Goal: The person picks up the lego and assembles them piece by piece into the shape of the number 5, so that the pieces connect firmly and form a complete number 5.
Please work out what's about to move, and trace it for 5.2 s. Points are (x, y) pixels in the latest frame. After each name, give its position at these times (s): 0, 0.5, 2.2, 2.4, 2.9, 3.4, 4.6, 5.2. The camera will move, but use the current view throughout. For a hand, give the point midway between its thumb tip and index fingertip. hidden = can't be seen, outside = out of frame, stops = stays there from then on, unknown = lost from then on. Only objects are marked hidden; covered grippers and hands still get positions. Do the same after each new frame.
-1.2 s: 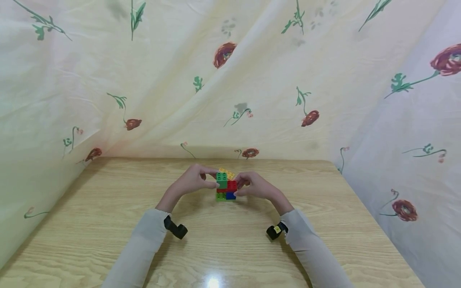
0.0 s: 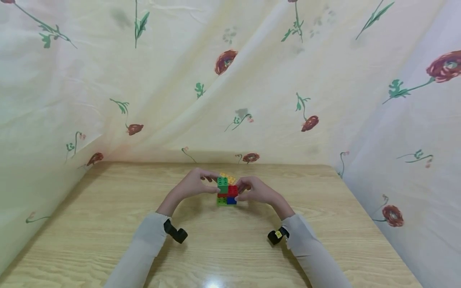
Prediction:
yellow flat lego plate: (229, 178) (229, 178) (229, 179) (228, 178) (217, 177) (215, 173) (226, 169) (231, 176)
left hand: (229, 184) (226, 163) (230, 180) (228, 180) (222, 179) (216, 174) (227, 170) (231, 177)

